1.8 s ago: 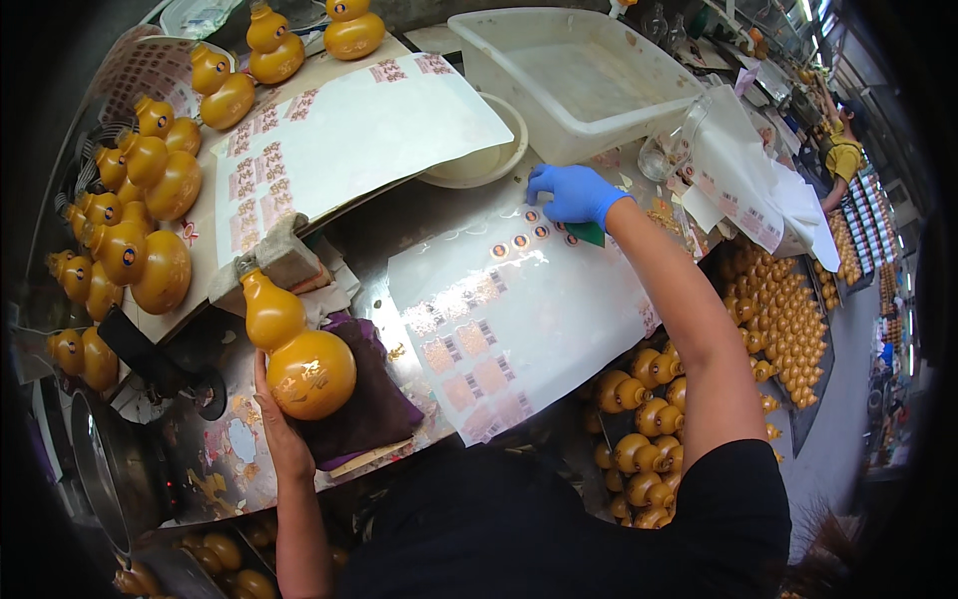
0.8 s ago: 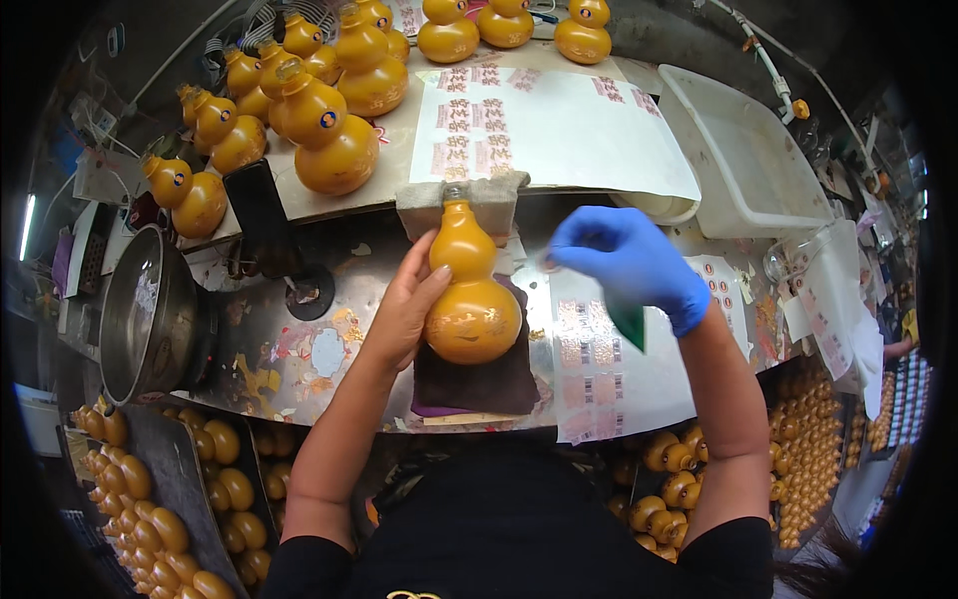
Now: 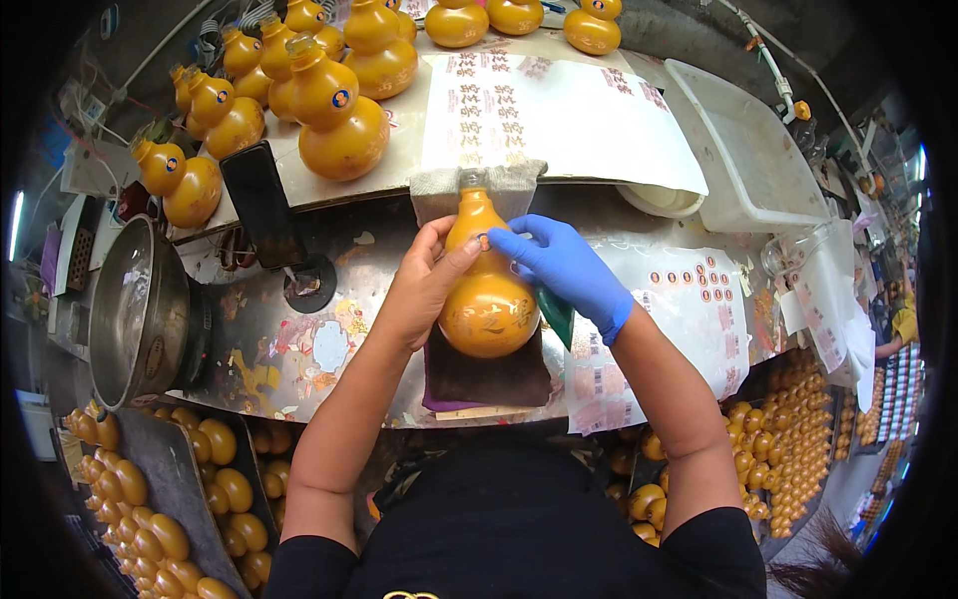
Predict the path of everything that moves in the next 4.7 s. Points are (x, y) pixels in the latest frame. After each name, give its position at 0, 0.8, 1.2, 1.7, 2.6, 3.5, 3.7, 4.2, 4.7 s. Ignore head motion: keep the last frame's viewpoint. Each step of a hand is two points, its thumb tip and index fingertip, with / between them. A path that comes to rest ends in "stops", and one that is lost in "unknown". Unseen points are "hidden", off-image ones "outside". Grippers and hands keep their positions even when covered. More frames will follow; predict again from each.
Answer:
green squeegee card: (557, 313) (554, 315) (551, 311) (550, 314) (543, 248) (489, 203) (492, 202) (498, 213) (501, 206)
left hand: (472, 240)/(469, 222) (472, 237)/(472, 224) (468, 236)/(473, 224) (474, 234)/(480, 225) (486, 250)/(477, 225) (481, 226)/(479, 227) (469, 219)/(484, 221) (456, 223)/(482, 222) (463, 220)/(482, 224)
right hand: (496, 230)/(502, 245) (485, 242)/(493, 251) (493, 235)/(494, 251) (488, 236)/(496, 251) (560, 219)/(544, 216) (493, 202)/(493, 178) (497, 200)/(502, 175) (499, 216)/(506, 184) (505, 213)/(511, 183)

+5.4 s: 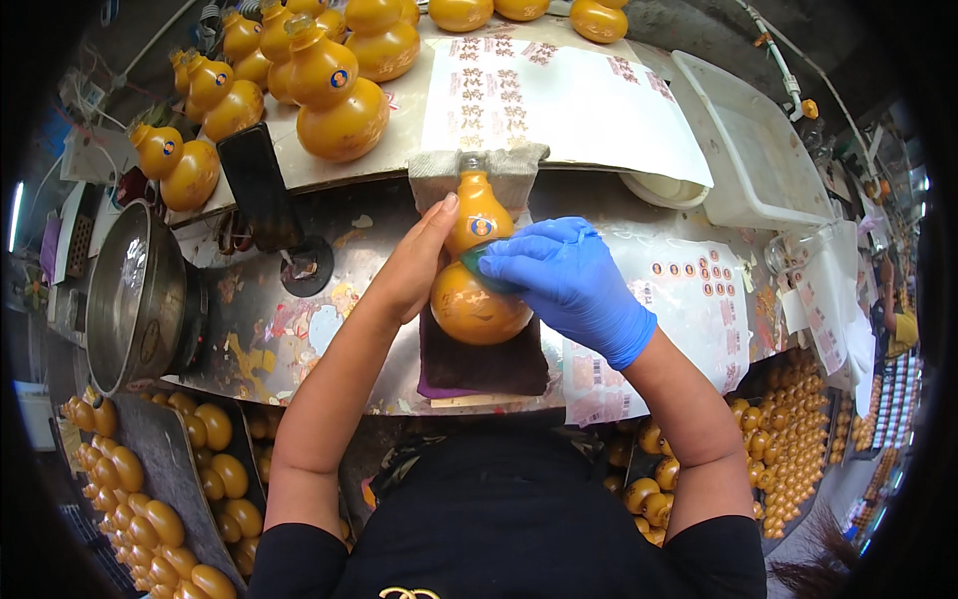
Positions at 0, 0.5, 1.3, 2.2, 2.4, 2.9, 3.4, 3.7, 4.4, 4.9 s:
yellow gourd-shaped bottle: (477, 273) (480, 274) (483, 272) (475, 318) (595, 316) (791, 306) hidden hidden hidden hidden
yellow gourd-shaped bottle: hidden hidden hidden hidden hidden hidden (105, 520) (111, 490) (104, 485) (57, 386)
green squeegee card: (488, 267) (513, 208) (492, 200) (520, 334) (654, 355) (800, 304) hidden hidden hidden (588, 335)
left hand: (459, 204)/(485, 204) (466, 217)/(477, 204) (446, 214)/(476, 200) (488, 277)/(501, 241) (487, 301)/(492, 214) (337, 281)/(336, 239) (169, 366)/(159, 335) (80, 455)/(73, 457) (82, 454)/(80, 458) (64, 318)/(60, 316)
right hand: (511, 278)/(498, 267) (515, 212)/(515, 188) (497, 205)/(493, 180) (492, 281)/(512, 242) (672, 289)/(671, 273) (817, 279)/(819, 291) (771, 260)/(763, 248) (639, 229)/(628, 221) (557, 244)/(551, 243) (589, 278)/(572, 281)

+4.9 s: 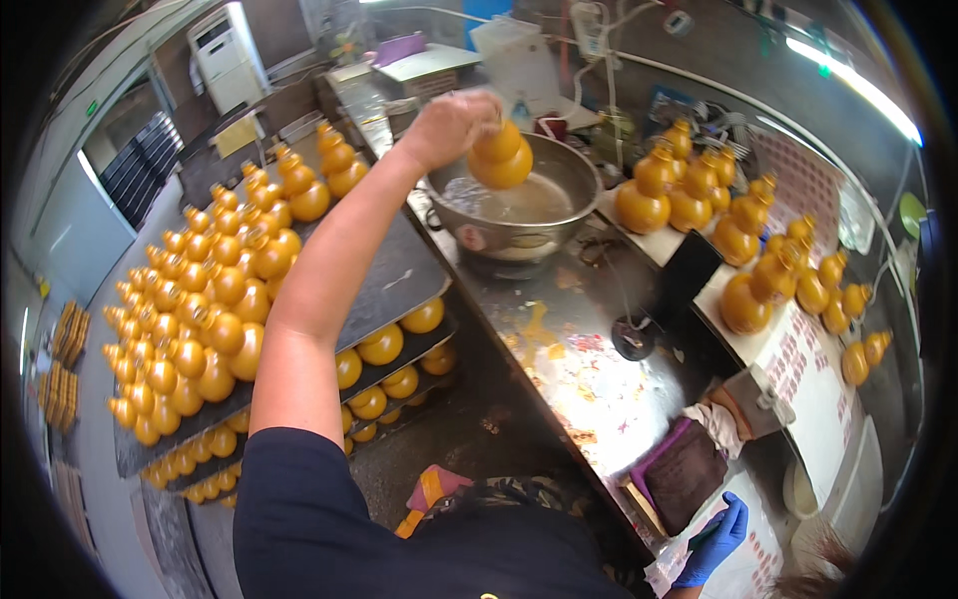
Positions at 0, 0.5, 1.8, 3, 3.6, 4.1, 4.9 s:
yellow gourd-shaped bottle: (500, 153) (544, 174) (760, 448) (755, 475) (753, 478) (753, 475) (741, 446)
green squeegee card: (700, 536) (693, 565) hidden outside outside outside (726, 539)
barcode and text decal: hidden hidden hidden hidden outside (700, 578) (717, 487)
left hand: (493, 126)/(491, 119) (523, 181)/(526, 180) (773, 374)/(768, 378) (683, 456)/(722, 410) (683, 459)/(721, 412) (683, 464)/(721, 416) (683, 479)/(723, 423)
right hand: (736, 506)/(727, 500) (729, 540)/(720, 533) (700, 481)/(744, 430) outside outside outside (718, 497)/(737, 450)

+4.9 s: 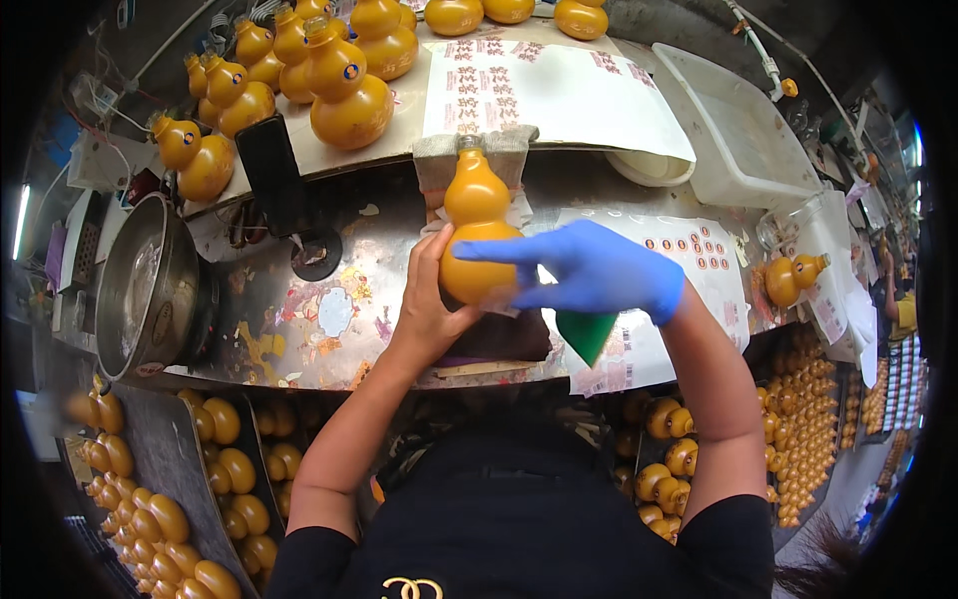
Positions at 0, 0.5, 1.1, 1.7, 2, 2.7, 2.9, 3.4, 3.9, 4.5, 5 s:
green squeegee card: (585, 329) (575, 307) (559, 328) (556, 324) (555, 323) (553, 330) (554, 332) (540, 292) (540, 297) (479, 304) (560, 320)
barcode and text decal: (498, 301) (495, 277) stops
left hand: (488, 302)/(449, 226) (477, 265)/(453, 220) (481, 279)/(456, 225) (474, 265)/(457, 226) (476, 265)/(457, 226) (484, 276)/(460, 226) (484, 280)/(459, 227) (480, 278)/(451, 224) (476, 283)/(446, 226) (458, 261)/(455, 228) (481, 253)/(450, 210)
right hand: (520, 301)/(468, 249) (520, 237)/(521, 202) (508, 277)/(513, 232) (509, 262)/(512, 231) (509, 260)/(511, 235) (506, 274)/(512, 230) (507, 276)/(513, 232) (541, 285)/(540, 262) (534, 294)/(555, 268) (481, 337)/(460, 314) (517, 246)/(522, 244)

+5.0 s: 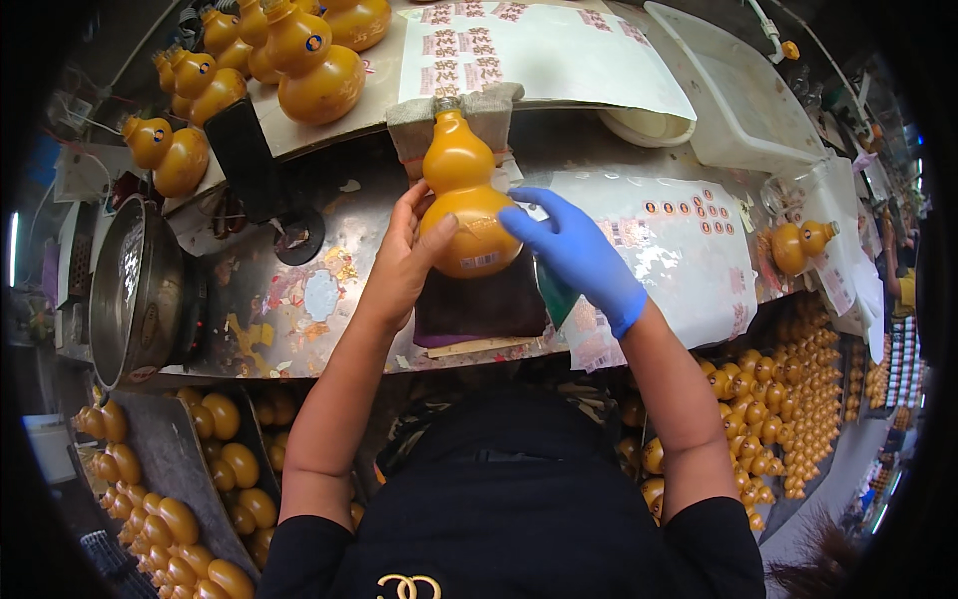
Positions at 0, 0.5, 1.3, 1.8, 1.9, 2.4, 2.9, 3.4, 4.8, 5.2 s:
green squeegee card: (555, 292) (546, 282) (537, 306) (540, 304) (545, 301) (542, 299) (540, 289) (516, 247) (488, 183) (538, 175)
left hand: (463, 223)/(431, 180) (456, 223)/(440, 187) (457, 222)/(431, 184) (443, 220)/(434, 187) (438, 220)/(432, 189) (453, 214)/(435, 183) (444, 199)/(439, 181) (456, 228)/(427, 183) (448, 215)/(442, 193) (467, 195)/(438, 183)
right hand: (502, 213)/(511, 211) (494, 212)/(496, 209) (494, 222)/(501, 203) (497, 234)/(499, 205) (503, 230)/(496, 208) (492, 220)/(492, 212) (496, 208)/(488, 217) (516, 246)/(537, 221) (484, 184)/(484, 156) (537, 165)/(539, 146)

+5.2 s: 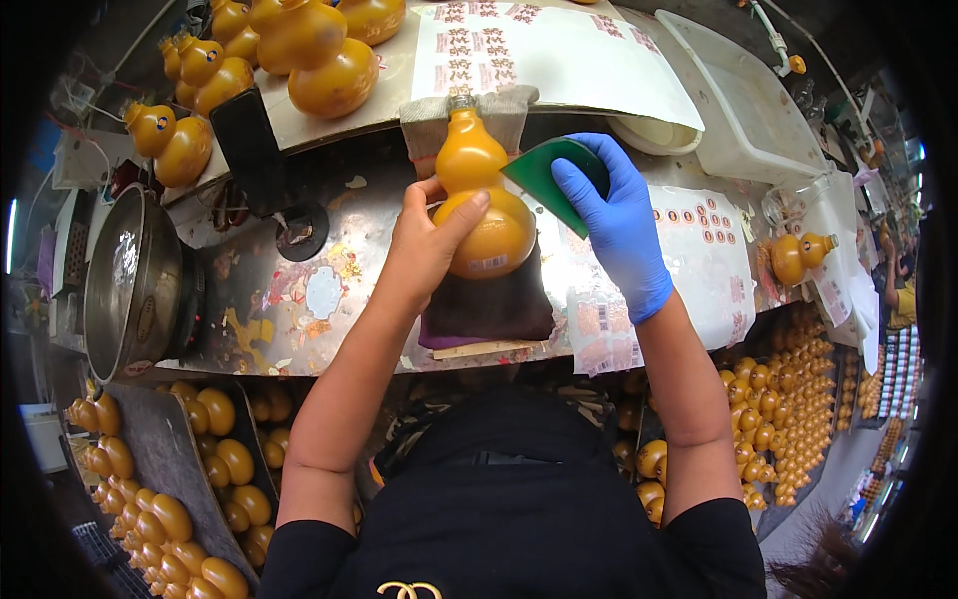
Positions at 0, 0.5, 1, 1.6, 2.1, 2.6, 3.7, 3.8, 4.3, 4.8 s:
green squeegee card: (554, 180) (527, 201) (538, 240) (481, 267) (687, 365) (716, 370) (569, 263) (553, 247) (565, 308) (558, 318)
barcode and text decal: (486, 250) (484, 251) (487, 244) (475, 241) (465, 239) hidden hidden hidden hidden hidden
left hand: (481, 196)/(449, 182) (467, 210)/(451, 184) (445, 198)/(458, 177) (421, 199)/(437, 185) (458, 263)/(426, 186) (487, 272)/(436, 188) (473, 277)/(434, 187) (474, 250)/(443, 186) (469, 255)/(442, 198) (464, 254)/(443, 200)
right hand: (554, 169)/(555, 151) (519, 190)/(544, 170) (542, 249)/(552, 231) (489, 313)/(466, 296) (722, 341)/(706, 345) (740, 353)/(736, 345) (483, 237)/(454, 221) (476, 196)/(459, 163) (510, 236)/(517, 204) (507, 249)/(516, 205)

